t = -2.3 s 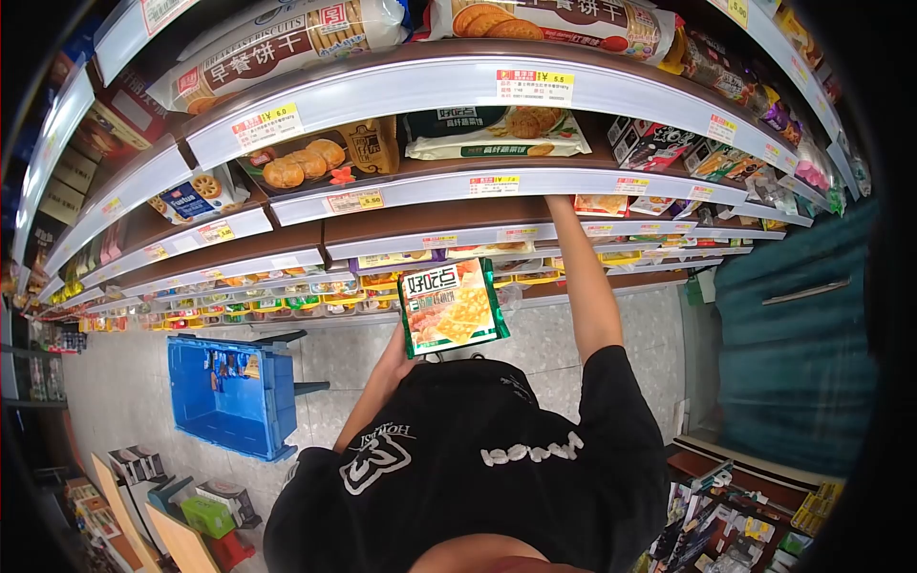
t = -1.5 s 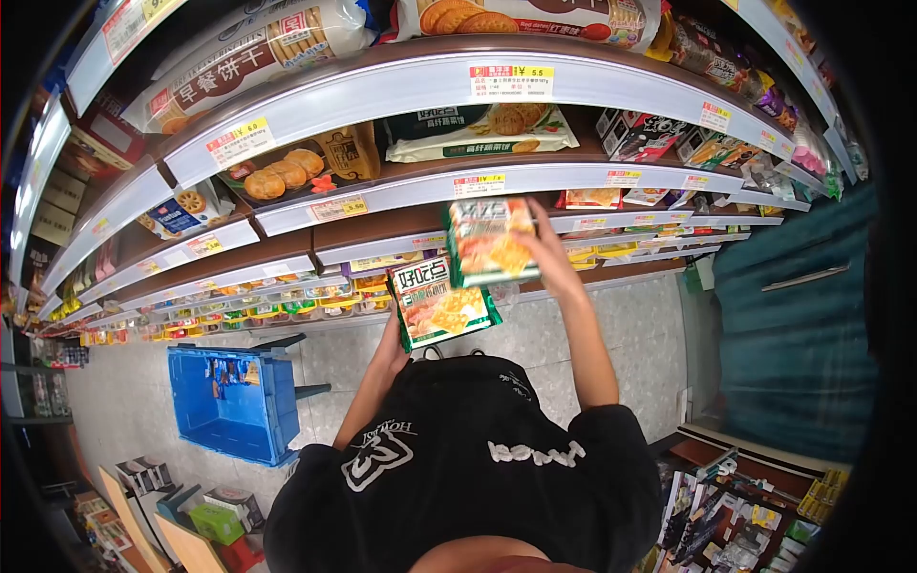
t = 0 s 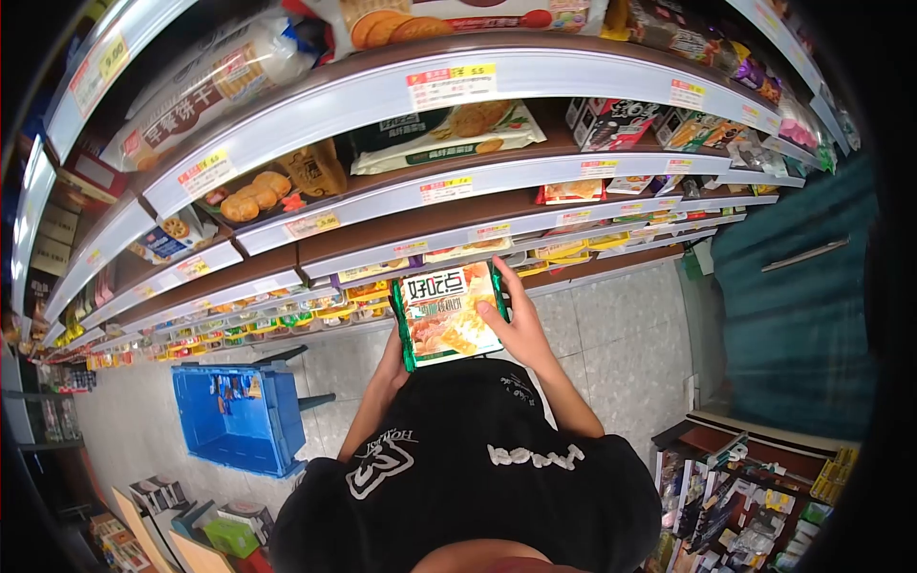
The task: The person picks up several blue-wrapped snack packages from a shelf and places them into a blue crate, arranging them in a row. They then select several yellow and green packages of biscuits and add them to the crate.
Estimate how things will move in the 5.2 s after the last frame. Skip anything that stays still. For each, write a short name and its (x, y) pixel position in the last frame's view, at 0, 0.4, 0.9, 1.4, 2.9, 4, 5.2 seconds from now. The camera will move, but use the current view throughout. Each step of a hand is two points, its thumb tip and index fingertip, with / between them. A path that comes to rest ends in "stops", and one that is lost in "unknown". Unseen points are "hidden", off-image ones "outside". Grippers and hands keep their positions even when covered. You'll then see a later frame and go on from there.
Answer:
green biscuit pack: (450, 311) (446, 312) (441, 318) (435, 320) hidden (286, 456) (226, 493)
red biscuit pack: (572, 192) (572, 192) (572, 192) (572, 192) (560, 213) (336, 449) (238, 492)
left hand: (403, 315)/(428, 310) (410, 327)/(428, 319) (411, 338)/(423, 326) (401, 335)/(409, 320) unknown
right hand: (481, 305)/(498, 260) (504, 273)/(506, 247) (488, 149)/(493, 135) (475, 156)/(478, 144) (592, 220)/(584, 220) (342, 483)/(349, 456) (228, 501)/(233, 485)

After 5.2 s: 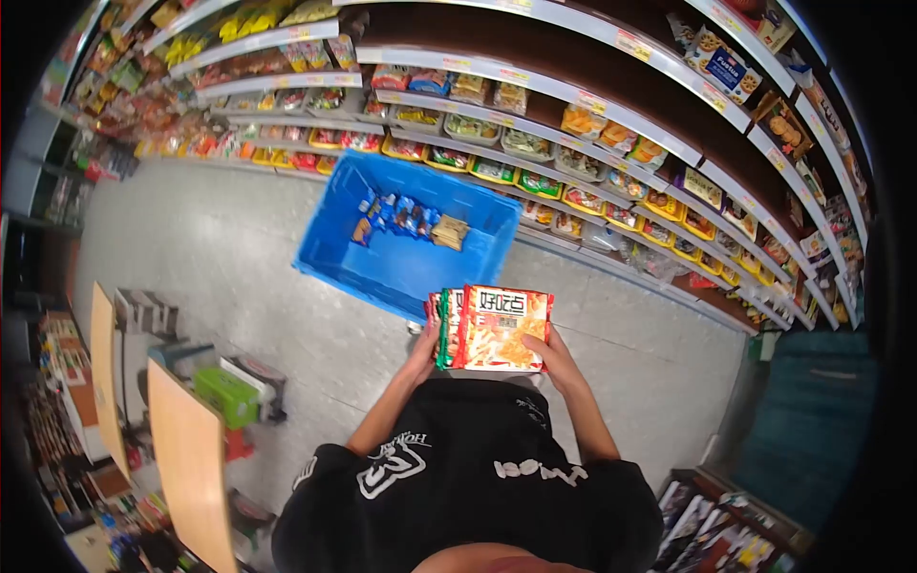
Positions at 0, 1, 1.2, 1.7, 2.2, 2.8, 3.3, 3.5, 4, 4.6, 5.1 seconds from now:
green biscuit pack: hidden hidden hidden hidden (354, 261) (352, 283) (362, 288) (361, 288) (362, 288) (388, 265) (391, 269)
green biscuit pack: (451, 328) (354, 277) (362, 287) (357, 271) (352, 253) (489, 235) (488, 235) (487, 237) (491, 243) stops
red biscuit pack: (507, 328) (415, 286) (409, 285) (365, 271) (397, 270) (469, 235) (476, 233) stops
stack of red biscuit packs: (433, 309) (378, 268) (368, 260) (359, 247) (369, 233) (371, 253) (376, 258) (377, 258) (374, 257) (388, 247) (380, 249)
right hand: (524, 334)/(524, 312) (424, 290)/(439, 269) (417, 287)/(434, 263) (365, 273)/(394, 252) (395, 269)/(419, 258) (466, 236)/(486, 229) (467, 234)/(484, 232) (468, 238)/(484, 233) (459, 230)/(473, 225) (384, 261)/(411, 260) (389, 265)/(413, 262)

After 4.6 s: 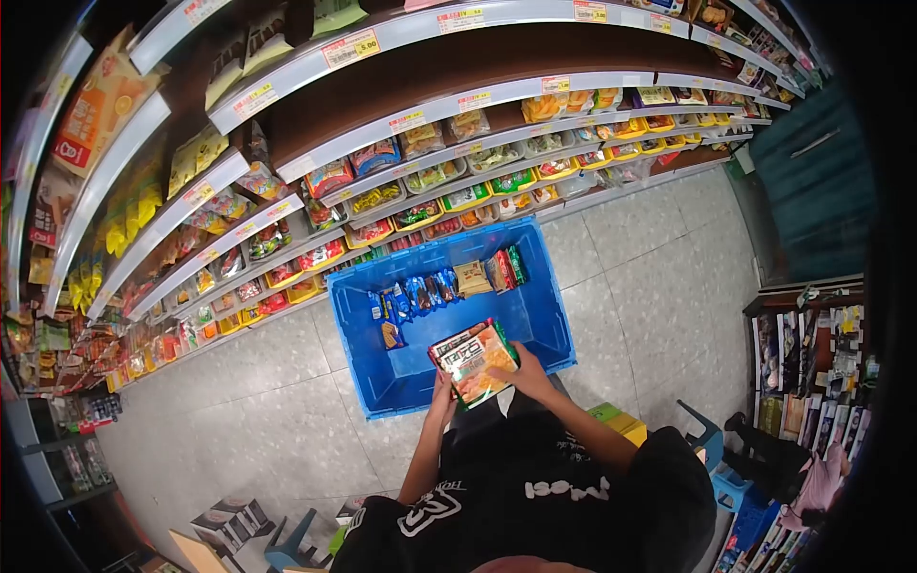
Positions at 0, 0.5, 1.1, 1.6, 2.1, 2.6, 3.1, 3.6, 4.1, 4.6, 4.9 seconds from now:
green biscuit pack: (479, 364) (487, 366) (485, 370) (511, 333) (520, 256) (520, 261) (501, 289) (464, 329) (444, 328) (432, 337) (426, 336)
stack of red biscuit packs: (454, 344) (450, 352) (441, 366) (453, 367) (459, 381) (461, 383) (455, 374) (421, 344) (419, 334) (422, 320) (419, 318)
left hand: (447, 371)/(448, 361) (443, 365)/(460, 359) (439, 374)/(448, 364) (439, 382)/(437, 367) (439, 397)/(443, 386) (440, 397)/(444, 388) (437, 390)/(436, 380) (415, 350)/(419, 345) (421, 338)/(429, 338) (407, 335)/(407, 334) (399, 331)/(400, 334)
right hand: (491, 371)/(504, 348) (499, 371)/(508, 348) (497, 375)/(508, 353) (523, 338)/(535, 322) (522, 264)/(534, 248) (524, 270)/(537, 257) (505, 298)/(518, 283) (486, 328)/(479, 327) (455, 324)/(459, 317) (440, 335)/(444, 326) (435, 334)/(441, 326)

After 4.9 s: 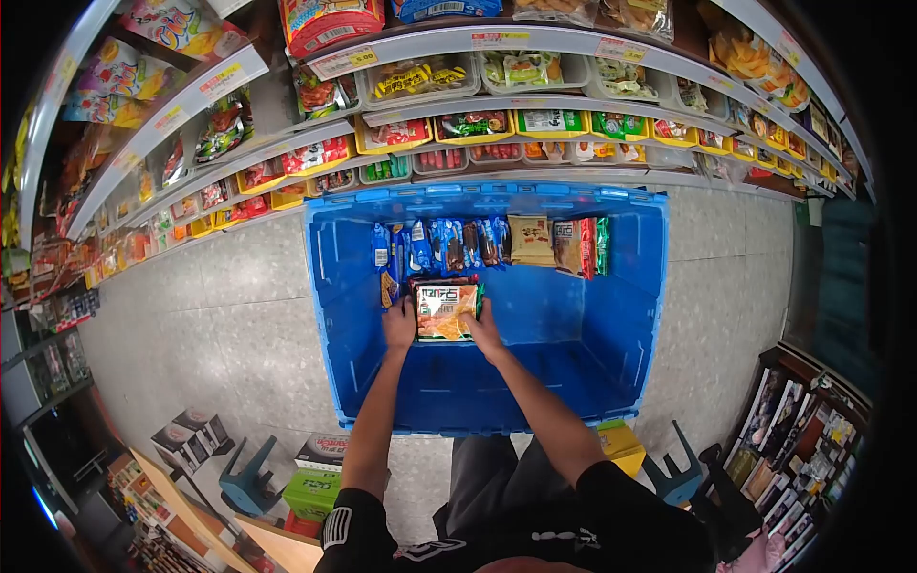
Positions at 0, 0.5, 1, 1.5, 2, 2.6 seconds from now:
left hand: (409, 296)/(408, 298) (409, 296)/(398, 291) (410, 299)/(400, 294) (420, 303)/(410, 292) (418, 365)/(406, 352) (443, 438)/(437, 428)
right hand: (462, 313)/(471, 300) (449, 314)/(466, 299) (459, 317)/(477, 299) (450, 316)/(464, 298) (513, 355)/(518, 342) (607, 437)/(624, 416)

